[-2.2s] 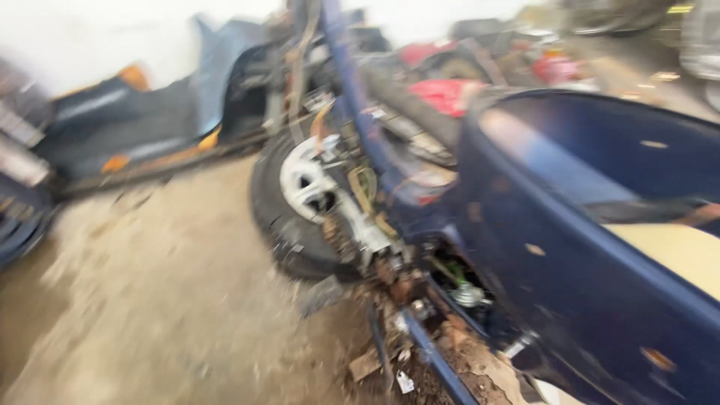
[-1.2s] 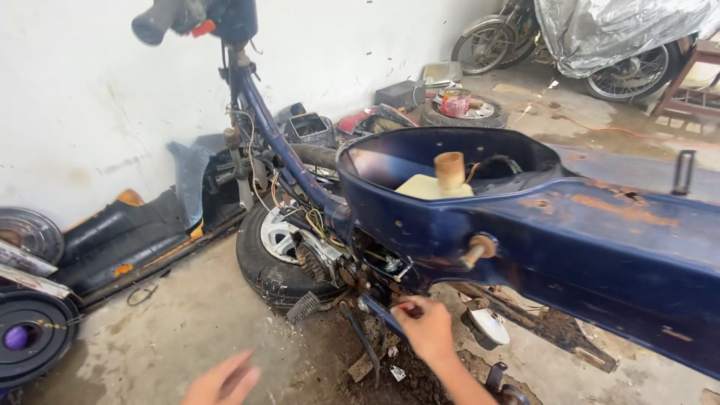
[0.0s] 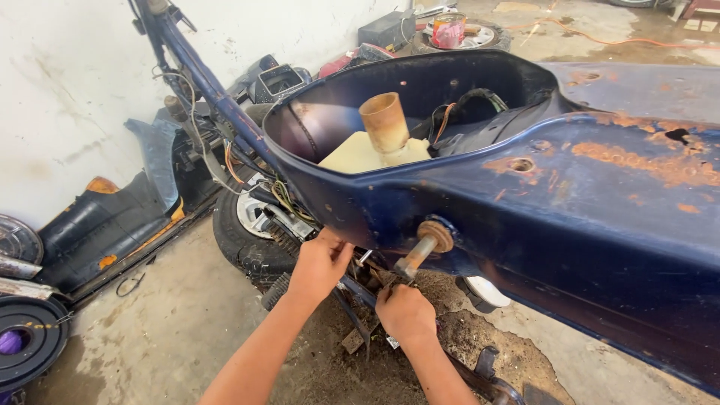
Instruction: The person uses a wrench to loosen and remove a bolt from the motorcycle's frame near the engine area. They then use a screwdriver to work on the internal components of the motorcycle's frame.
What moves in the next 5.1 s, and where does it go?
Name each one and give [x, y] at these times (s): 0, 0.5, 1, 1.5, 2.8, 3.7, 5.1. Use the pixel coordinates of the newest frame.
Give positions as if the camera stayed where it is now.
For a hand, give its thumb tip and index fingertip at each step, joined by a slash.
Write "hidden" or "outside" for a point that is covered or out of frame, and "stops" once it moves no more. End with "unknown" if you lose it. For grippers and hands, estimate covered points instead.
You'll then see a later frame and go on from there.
left hand: [350, 245]/[343, 259] [352, 261]/[347, 277] [329, 252]/[328, 259] [327, 283]/[328, 285] [324, 256]/[316, 267] [330, 261]/[326, 274] [334, 267]/[329, 275]

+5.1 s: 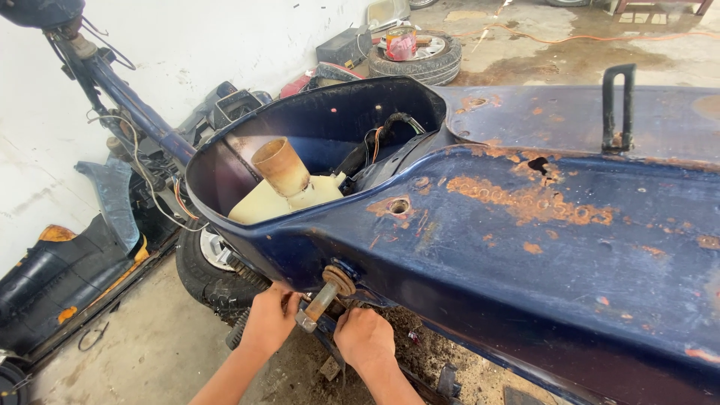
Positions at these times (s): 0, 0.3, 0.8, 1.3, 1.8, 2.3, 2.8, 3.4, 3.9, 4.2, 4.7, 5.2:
red-handled screwdriver: hidden hidden hidden hidden hidden [304, 287] [297, 268] [296, 266] [297, 275] [302, 273] [297, 278] [308, 277]
left hand: [296, 296]/[292, 304] [289, 297]/[295, 304] [291, 279]/[287, 291] [294, 275]/[297, 284] [291, 286]/[295, 294] [299, 296]/[302, 306] [302, 270]/[302, 274] [298, 275]/[307, 263] [300, 282]/[309, 275] [304, 281]/[314, 272] [298, 286]/[306, 274] [309, 287]/[313, 269]
right hand: [343, 311]/[351, 336] [343, 310]/[350, 336] [345, 323]/[352, 332] [345, 314]/[355, 334] [346, 311]/[356, 330] [347, 313]/[356, 336] [344, 314]/[357, 338] [346, 312]/[359, 343] [346, 310]/[359, 345] [345, 313]/[360, 344] [348, 312]/[365, 340] [349, 313]/[366, 343]

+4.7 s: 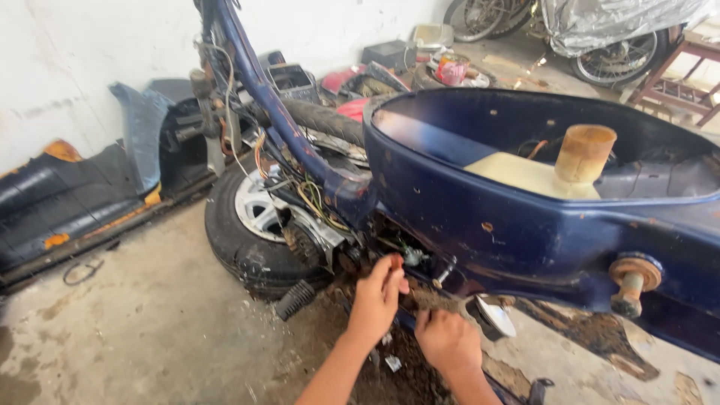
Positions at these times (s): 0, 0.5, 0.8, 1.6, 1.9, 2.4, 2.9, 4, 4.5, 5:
left hand: [399, 273]/[404, 263] [403, 277]/[403, 259] [405, 276]/[408, 265] [405, 280]/[407, 257] [406, 275]/[407, 260] [408, 278]/[411, 270] [393, 263]/[395, 237] [394, 274]/[399, 262] [390, 261]/[393, 254] [392, 266]/[394, 263]

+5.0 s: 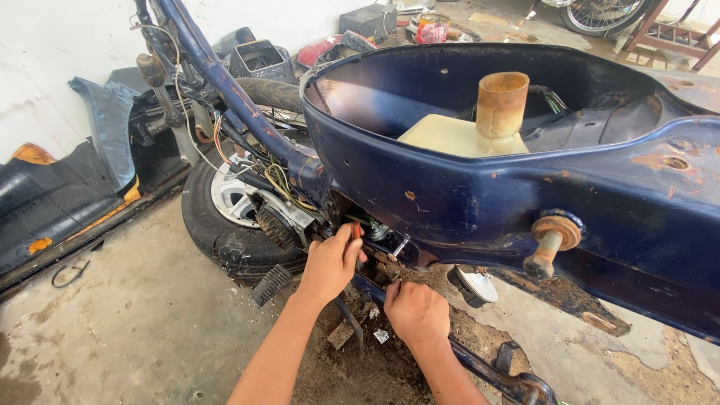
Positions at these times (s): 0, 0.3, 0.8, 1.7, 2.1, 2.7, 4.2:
left hand: [358, 241]/[361, 238] [352, 231]/[358, 215] [354, 234]/[352, 216] [360, 243]/[360, 238] [361, 237]/[364, 219] [355, 238]/[361, 224] [360, 236]/[360, 241]
right hand: [395, 282]/[404, 311] [395, 282]/[403, 312] [395, 282]/[403, 313] [391, 283]/[388, 276] [358, 267]/[354, 235] [388, 300]/[403, 312] [386, 299]/[399, 307]

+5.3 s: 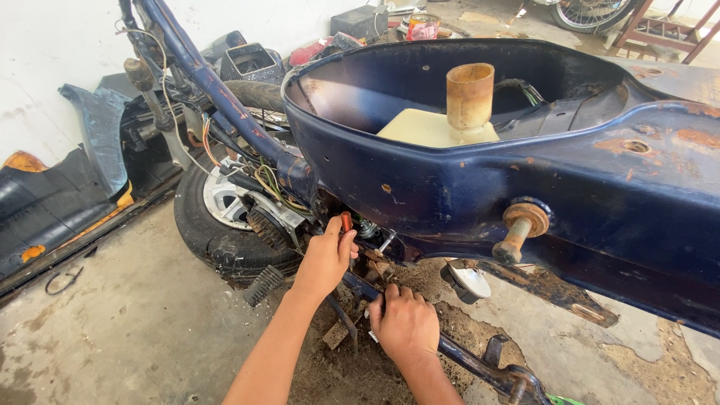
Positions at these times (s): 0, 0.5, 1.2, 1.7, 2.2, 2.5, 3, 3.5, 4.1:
red-handled screwdriver: [347, 225] [345, 228] [348, 231] [349, 239] stops

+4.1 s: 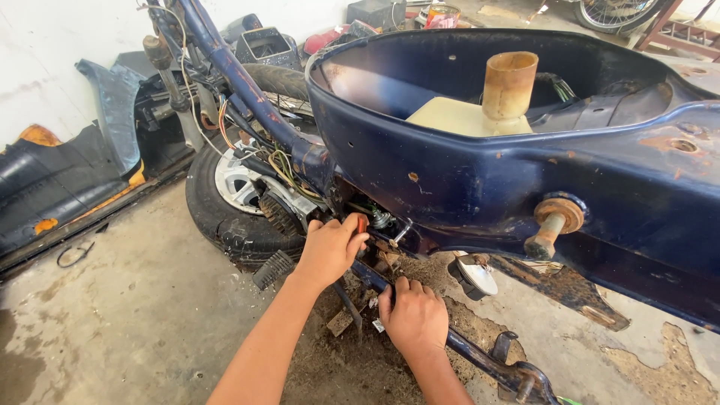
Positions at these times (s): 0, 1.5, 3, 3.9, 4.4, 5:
red-handled screwdriver: [361, 226] [363, 225] [368, 226] [355, 226] [366, 236] [363, 243]
left hand: [364, 234]/[359, 231] [367, 233]/[362, 232] [371, 236]/[367, 237] [362, 232]/[358, 213] [372, 243]/[367, 229] [370, 250]/[366, 239]

